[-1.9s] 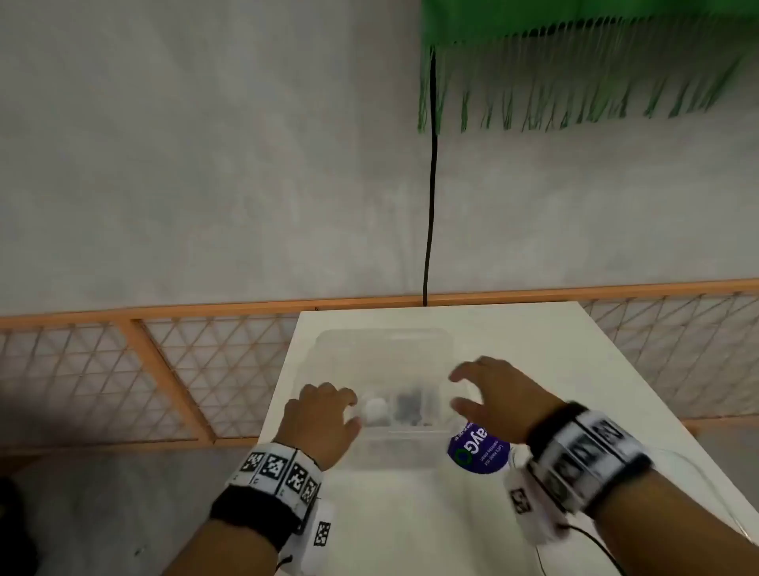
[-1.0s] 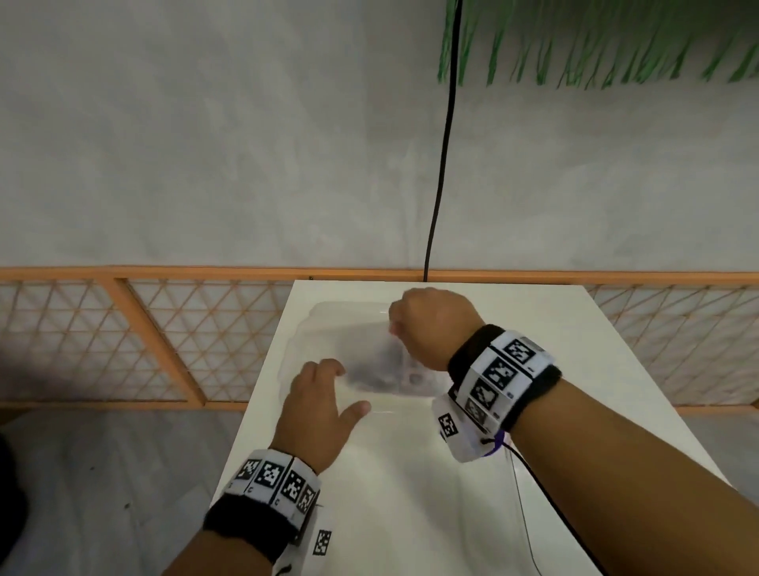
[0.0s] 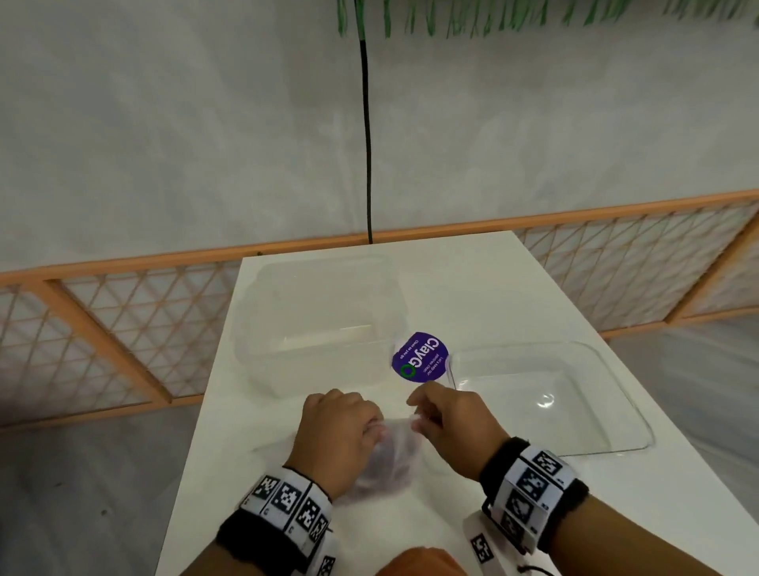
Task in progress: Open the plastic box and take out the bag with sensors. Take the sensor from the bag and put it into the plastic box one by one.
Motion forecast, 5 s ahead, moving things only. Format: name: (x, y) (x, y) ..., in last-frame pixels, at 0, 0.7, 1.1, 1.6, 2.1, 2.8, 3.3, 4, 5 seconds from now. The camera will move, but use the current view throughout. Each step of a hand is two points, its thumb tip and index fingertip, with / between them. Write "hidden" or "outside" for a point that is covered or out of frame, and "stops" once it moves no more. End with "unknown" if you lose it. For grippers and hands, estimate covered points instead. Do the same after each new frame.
translucent plastic bag of sensors: (385, 458) (381, 453) (387, 450) (397, 451) (404, 434) (357, 438) (355, 439) (371, 440) (375, 437)
shallow clear plastic box: (548, 398) (548, 398) (548, 398) (548, 398) (548, 398) (533, 418) (515, 423) (515, 416) (515, 416)
left hand: (390, 431)/(381, 433) (327, 423)/(318, 427) (348, 432)/(360, 418) (360, 433)/(368, 431) (352, 434)/(361, 403) (292, 456)/(309, 410) (317, 441)/(316, 404) (361, 416)/(354, 423) (387, 437)/(375, 417)
right hand: (415, 419)/(406, 406) (464, 408)/(449, 399) (441, 434)/(424, 409) (439, 439)/(428, 429) (445, 430)/(429, 389) (500, 477)/(462, 461) (478, 486)/(447, 478) (402, 436)/(409, 435) (393, 384)/(408, 388)

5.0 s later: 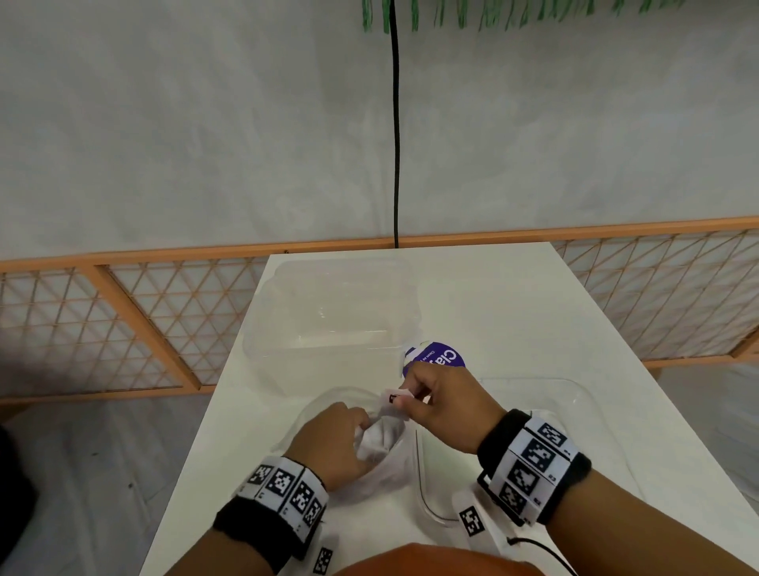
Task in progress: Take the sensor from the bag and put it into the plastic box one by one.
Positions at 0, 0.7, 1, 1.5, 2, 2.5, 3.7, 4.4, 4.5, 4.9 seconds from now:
small pink and grey sensor packet: (396, 398) (414, 402) (388, 416) (380, 395) (398, 387) (438, 410) hidden (441, 408) stops
small pink and grey sensor packet: hidden (358, 418) (354, 393) (362, 393) (375, 373) (367, 391) (397, 396) (412, 378) (429, 373) (435, 400)
left hand: (385, 452)/(376, 429) (363, 413)/(356, 402) (354, 385)/(355, 370) (358, 365)/(367, 395) (363, 373)/(375, 384) (354, 386)/(361, 398) (381, 393)/(390, 399) (350, 433)/(348, 410) (349, 436)/(347, 421) (345, 440)/(349, 443)
right hand: (393, 397)/(408, 403) (410, 392)/(424, 396) (386, 410)/(390, 406) (377, 390)/(384, 392) (406, 371)/(409, 380) (446, 400)/(448, 407) (399, 397)/(399, 398) (420, 374)/(420, 379) (435, 368)/(439, 373) (456, 409)/(451, 415)

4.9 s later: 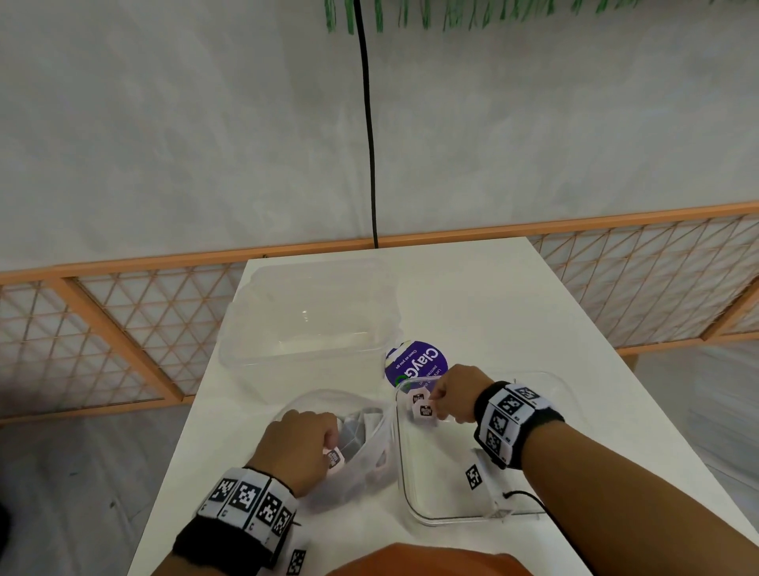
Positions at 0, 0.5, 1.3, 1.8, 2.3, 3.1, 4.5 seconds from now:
small pink and grey sensor packet: (333, 458) (338, 461) (334, 463) (335, 456) (335, 457) (353, 422) (414, 403)
left hand: (327, 446)/(331, 448) (341, 459)/(344, 455) (347, 462)/(337, 453) (350, 464)/(345, 425) (351, 460)/(345, 436) (353, 407)/(355, 385) (350, 426)/(349, 412)
right hand: (438, 407)/(433, 413) (430, 395)/(434, 401) (429, 423)/(424, 422) (426, 422)/(420, 420) (425, 429)/(418, 425) (355, 418)/(356, 401) (428, 407)/(437, 404)

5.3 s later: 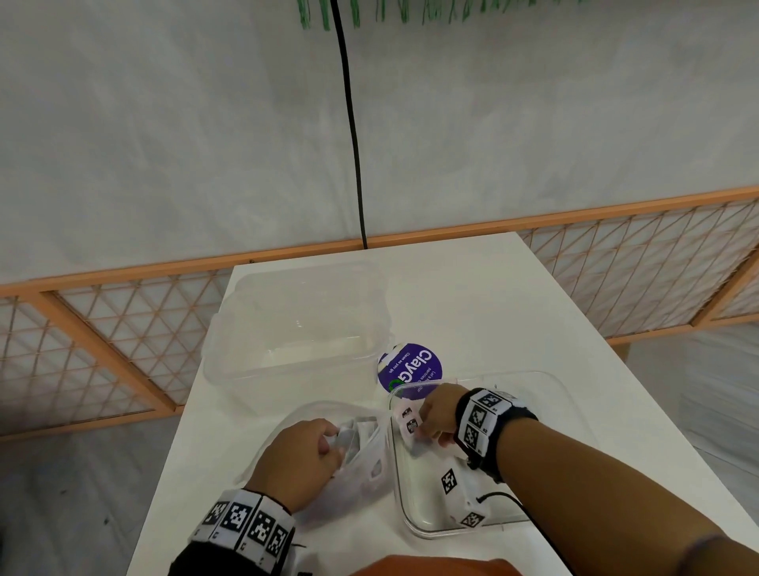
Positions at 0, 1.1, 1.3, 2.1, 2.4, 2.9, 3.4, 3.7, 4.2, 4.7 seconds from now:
small pink and grey sensor packet: (410, 423) (417, 456) (410, 464) (406, 464) (406, 464) (406, 464) (407, 478) (407, 486) (417, 515) (462, 490)
small pink and grey sensor packet: hidden hidden hidden (420, 389) (407, 381) (380, 378) (361, 383) (364, 386) (358, 391) (364, 414)
small pink and grey sensor packet: (408, 414) (415, 441) (415, 436) (413, 411) (402, 407) (378, 400) (358, 404) (362, 407) (354, 411) (360, 435)
left hand: (344, 440)/(340, 428) (355, 421)/(353, 409) (354, 426)/(351, 417) (427, 421)/(413, 428) (405, 412)/(405, 400) (378, 407)/(377, 413) (359, 410)/(361, 410) (362, 412)/(360, 415) (356, 418)/(352, 419) (366, 442)/(360, 442)
right hand: (417, 437)/(426, 434) (421, 459)/(421, 440) (413, 468)/(413, 445) (417, 405)/(433, 402) (414, 372)/(416, 389) (417, 453)/(408, 425) (409, 469)/(407, 463) (409, 500)/(416, 482) (419, 477)/(421, 459) (410, 519)/(430, 510)

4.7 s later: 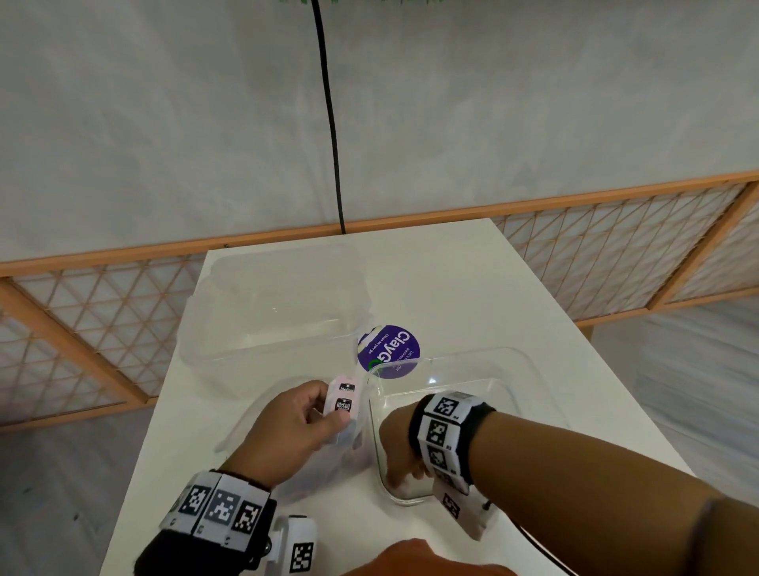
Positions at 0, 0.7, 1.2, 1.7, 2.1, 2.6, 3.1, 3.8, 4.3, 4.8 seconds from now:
small pink and grey sensor packet: (440, 455) (500, 418) (516, 428) (515, 442) (448, 414) (421, 389) (415, 387) (406, 396) (392, 393) (409, 388)
small pink and grey sensor packet: (345, 386) (390, 454) (388, 434) (395, 426) (425, 374) (414, 348) (407, 345) (398, 353) (388, 355) (408, 365)
small pink and grey sensor packet: (342, 406) (381, 471) (381, 451) (390, 444) (421, 393) (414, 369) (409, 367) (400, 374) (389, 373) (408, 375)
left hand: (347, 412)/(342, 412) (387, 478)/(387, 471) (395, 458)/(384, 455) (400, 449)/(394, 450) (438, 401)/(444, 390) (399, 368)/(427, 362) (405, 369)/(419, 363) (398, 383)/(411, 373) (382, 392)/(393, 379) (352, 398)/(331, 347)
right hand: (390, 484)/(409, 473) (499, 455)/(503, 425) (520, 427)/(518, 432) (523, 434)/(521, 441) (452, 405)/(470, 411) (424, 378)/(445, 381) (413, 371)/(428, 361) (400, 386)/(420, 375) (385, 388)/(406, 362) (410, 388)/(419, 388)

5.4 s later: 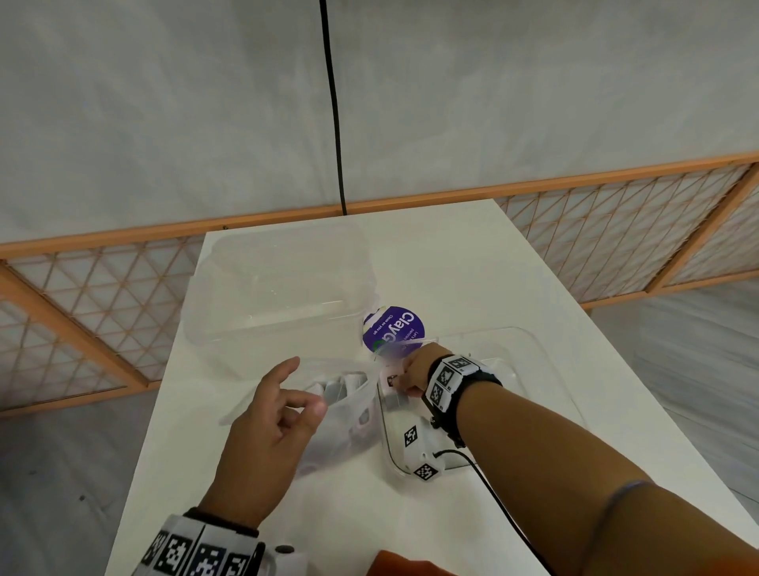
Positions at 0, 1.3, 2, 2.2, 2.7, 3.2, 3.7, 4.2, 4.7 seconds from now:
translucent plastic bag of sensors: (330, 413) (330, 413) (330, 413) (330, 413) (318, 427) (311, 424) (317, 415) stops
small pink and grey sensor packet: hidden hidden hidden hidden hidden (306, 399) (324, 358) (354, 350) (350, 331)
small pink and grey sensor packet: hidden hidden hidden hidden hidden hidden (299, 345) (316, 323) (283, 347)
left hand: (319, 406)/(302, 356) (313, 411)/(302, 374) unknown
right hand: (393, 385)/(403, 375) (406, 426)/(405, 419) unknown

